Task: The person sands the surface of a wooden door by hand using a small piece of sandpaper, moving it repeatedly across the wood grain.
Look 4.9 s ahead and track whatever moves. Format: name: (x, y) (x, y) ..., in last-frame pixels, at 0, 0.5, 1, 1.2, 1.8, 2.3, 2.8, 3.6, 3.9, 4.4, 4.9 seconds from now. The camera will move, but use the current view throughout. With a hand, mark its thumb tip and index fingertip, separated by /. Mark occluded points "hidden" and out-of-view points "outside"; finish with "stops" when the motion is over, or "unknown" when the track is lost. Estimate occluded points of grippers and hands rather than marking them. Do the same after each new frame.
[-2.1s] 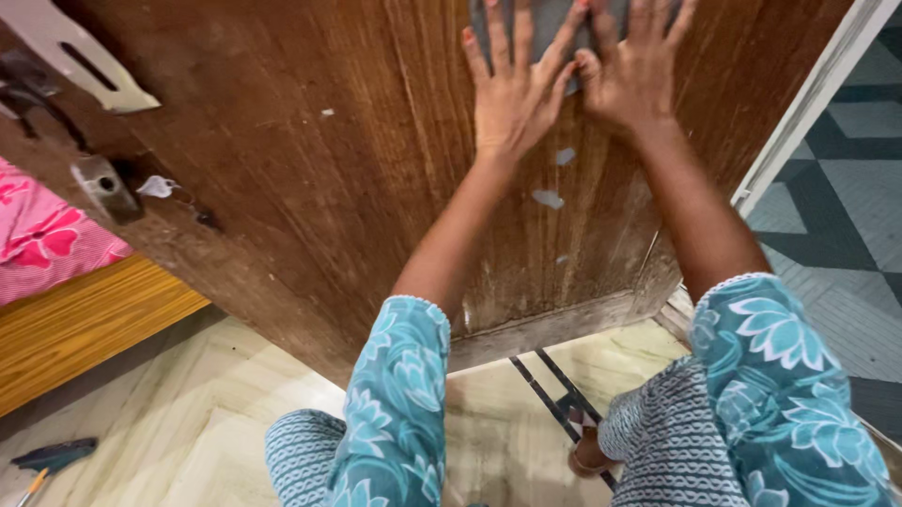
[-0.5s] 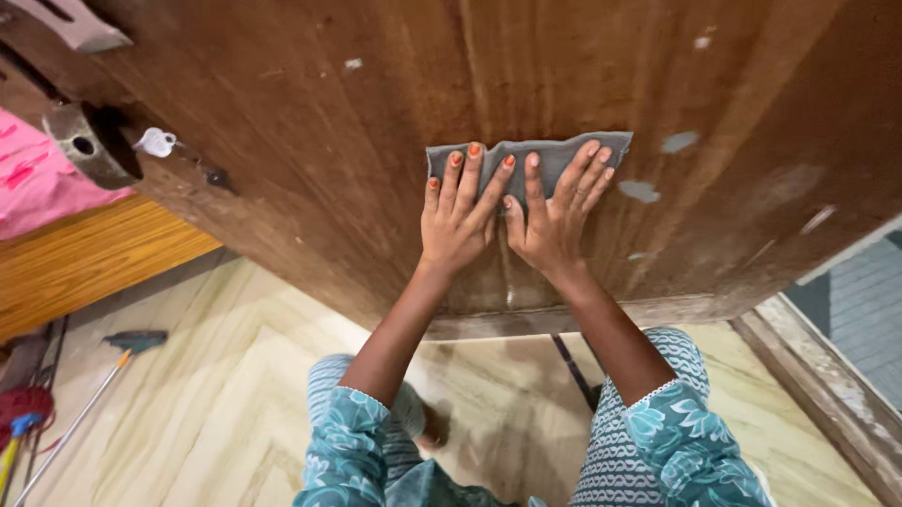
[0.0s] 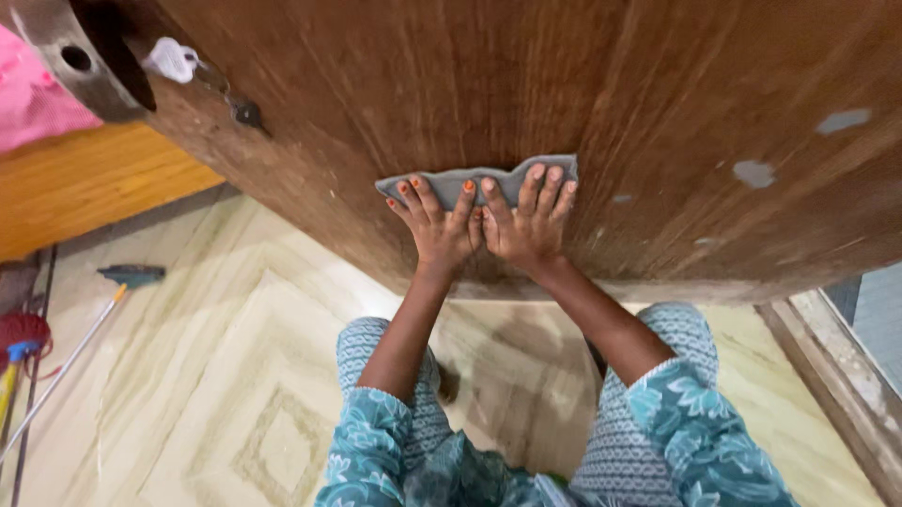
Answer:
grey cloth-like sanding sheet: (479, 186) (456, 220) (497, 244) (530, 250) (658, 223) (692, 158) (516, 135) (406, 184) (422, 201) (464, 234) (545, 245)
left hand: (478, 209)/(468, 182) (463, 238)/(441, 219) (504, 269)/(481, 242) (536, 277)/(523, 248) (653, 259)/(656, 221) (654, 191)/(669, 151) (491, 162)/(485, 128) (406, 204)/(369, 185) (427, 216)/(388, 199) (475, 246)/(440, 238) (557, 268)/(537, 238)
right hand: (487, 209)/(489, 178) (463, 239)/(454, 217) (513, 271)/(497, 246) (550, 277)/(533, 253) (645, 251)/(662, 221) (656, 188)/(709, 145) (504, 168)/(524, 123) (413, 205)/(397, 181) (433, 223)/(415, 201) (483, 258)/(460, 239) (558, 276)/(550, 248)

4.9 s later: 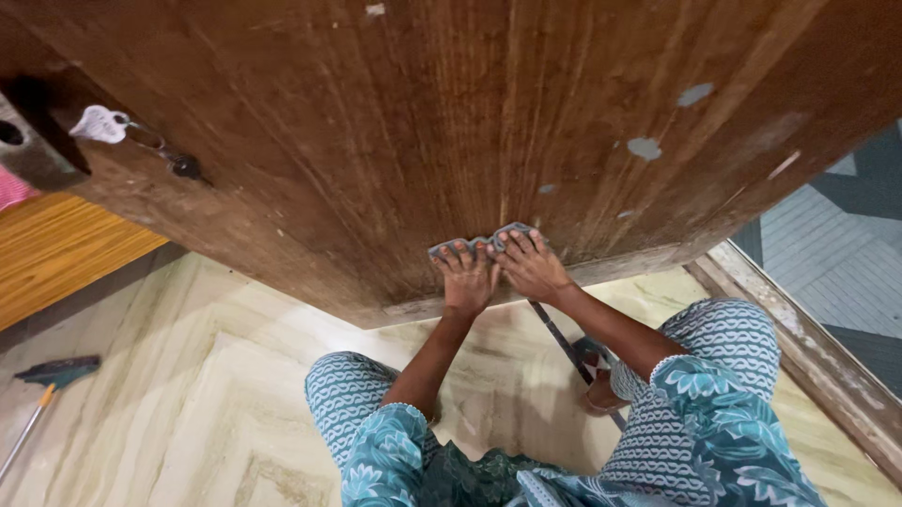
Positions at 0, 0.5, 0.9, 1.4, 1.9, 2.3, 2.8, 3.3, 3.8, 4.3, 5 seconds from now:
grey cloth-like sanding sheet: (485, 244) (583, 204) (605, 165) (572, 147) (491, 179) (529, 177) (715, 116) (762, 157) (635, 207) (523, 169) (383, 56)
left hand: (501, 263)/(476, 238) (580, 238)/(578, 201) (590, 205)/(590, 166) (549, 222)/(541, 186) (498, 233)/(489, 208) (542, 215)/(538, 181) (548, 186)/(550, 157) (545, 190)/(551, 163) (528, 197)/(535, 167) (487, 201)/(485, 169) (415, 146)/(375, 93)
right hand: (503, 270)/(490, 246) (574, 233)/(579, 201) (582, 193)/(613, 155) (515, 160)/(578, 127) (462, 211)/(476, 178) (510, 208)/(506, 180) (653, 146)/(715, 99) (744, 164)/(786, 166) (612, 215)/(662, 211) (486, 199)/(512, 160) (371, 80)/(335, 49)

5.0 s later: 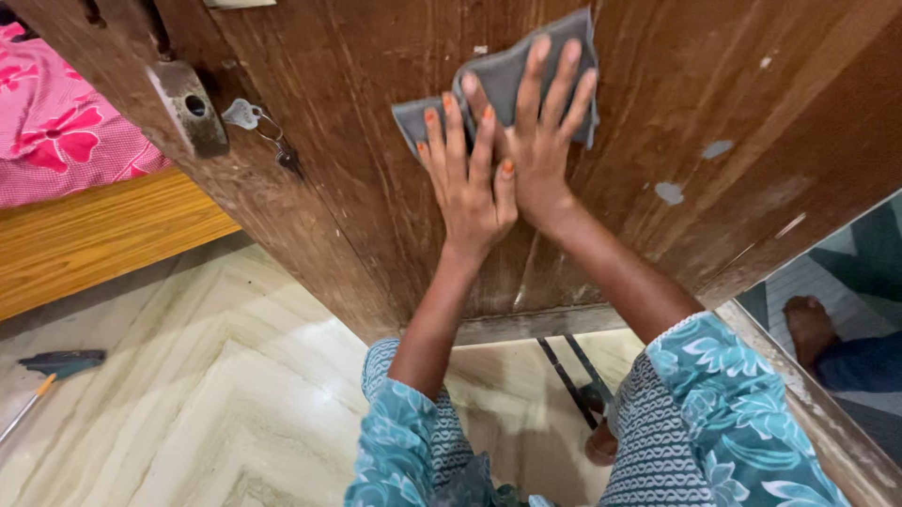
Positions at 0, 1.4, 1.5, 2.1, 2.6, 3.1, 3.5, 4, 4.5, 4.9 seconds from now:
grey cloth-like sanding sheet: (500, 92) (848, 115) (827, 137) (712, 204) (604, 222) (541, 220) (473, 231) (436, 247) (451, 262) (496, 270)
left hand: (507, 161)/(488, 117) (832, 173)/(875, 129) (816, 192)/(856, 153) (698, 247)/(731, 214) (589, 264)/(604, 231) (532, 263)/(535, 232) (487, 266)/(465, 234) (473, 270)/(417, 247) (485, 277)/(424, 270) (527, 286)/(469, 281)
right hand: (480, 109)/(479, 80) (777, 134)/(862, 112) (759, 154)/(836, 139) (661, 230)/(702, 218) (576, 222)/(620, 215) (505, 222)/(543, 209) (457, 234)/(467, 219) (422, 259)/(423, 244) (445, 285)/(428, 268) (496, 289)/(471, 276)

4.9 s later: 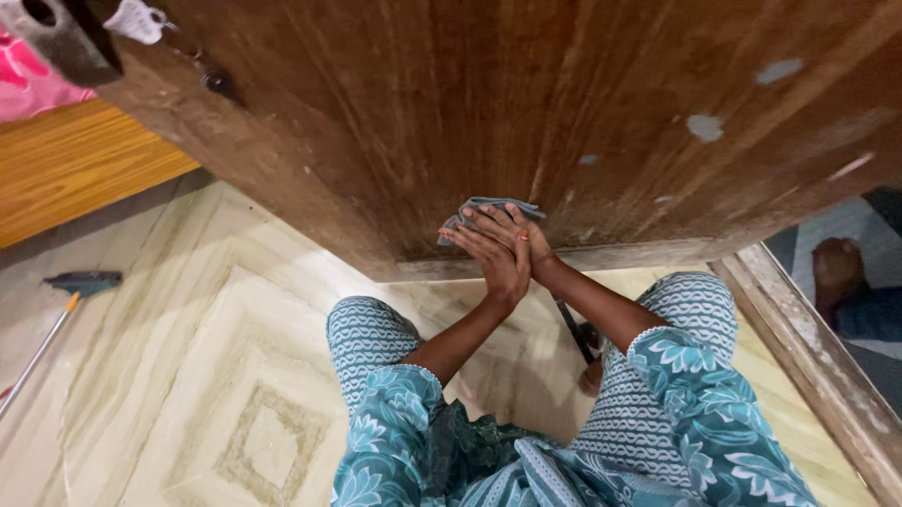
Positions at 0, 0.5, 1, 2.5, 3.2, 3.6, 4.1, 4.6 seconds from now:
grey cloth-like sanding sheet: (489, 215) (585, 208) (659, 169) (574, 113) (550, 189) (547, 195) (547, 194) (551, 174)
left hand: (523, 234)/(458, 228) (622, 245)/(570, 208) (671, 220)/(651, 166) (560, 143)/(545, 110) (540, 209)/(539, 186) (538, 214)/(540, 191) (539, 211)/(542, 191) (543, 198)/(546, 170)
right hand: (491, 234)/(462, 222) (569, 233)/(568, 204) (629, 179)/(658, 152) (579, 134)/(606, 94) (551, 202)/(562, 180) (544, 208)/(555, 186) (545, 205)/(556, 185) (550, 190)/(563, 164)

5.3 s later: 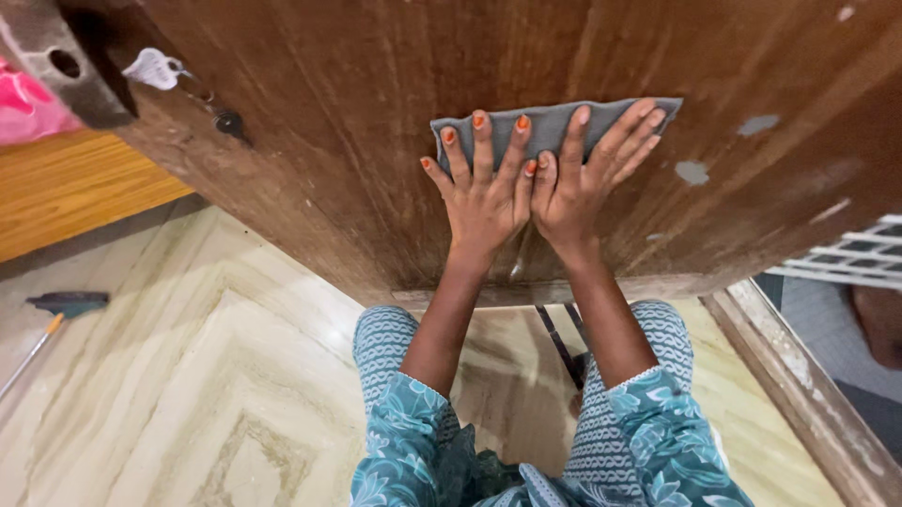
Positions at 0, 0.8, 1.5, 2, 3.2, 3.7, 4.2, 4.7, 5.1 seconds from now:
grey cloth-like sanding sheet: (550, 134) (416, 151) (412, 211) (470, 223) (642, 216) (675, 185) (757, 119) outside outside
left hand: (530, 165)/(522, 124) (419, 178)/(382, 149) (417, 223)/(370, 221) (482, 240)/(445, 233) (632, 233)/(648, 208) (661, 210)/(688, 182) (733, 151)/(768, 104) outside outside
right hand: (551, 154)/(582, 113) (425, 173)/(427, 133) (408, 231)/(394, 208) (467, 243)/(453, 222) (637, 228)/(661, 202) (666, 203)/(707, 176) (753, 145)/(823, 100) outside outside

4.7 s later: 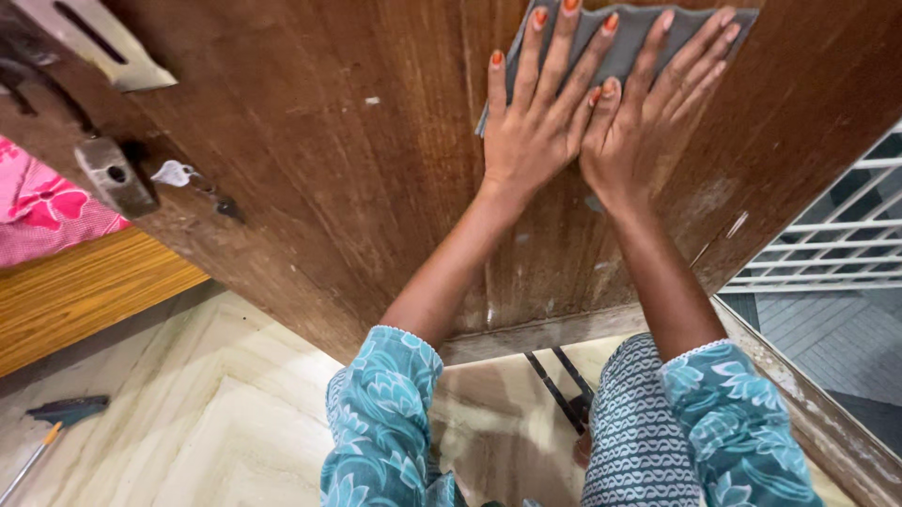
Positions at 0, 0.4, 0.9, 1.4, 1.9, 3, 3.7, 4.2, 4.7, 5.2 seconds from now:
grey cloth-like sanding sheet: (613, 49) (499, 12) (331, 79) (333, 113) (508, 17) (781, 105) (667, 156) (563, 182) (461, 226) (410, 247)
left hand: (590, 87)/(598, 34) (489, 44)/outside (339, 118)/(292, 72) (342, 151)/(295, 112) (510, 55)/outside (767, 138)/(804, 91) (652, 180)/(691, 141) (550, 205)/(569, 170) (455, 245)/(450, 218) (409, 266)/(391, 244)
right hand: (619, 88)/(669, 31) (526, 30)/outside (366, 102)/(356, 34) (360, 141)/(338, 84) (528, 52)/outside (768, 147)/(826, 121) (651, 192)/(691, 161) (557, 212)/(580, 180) (464, 252)/(465, 223) (409, 272)/(406, 244)

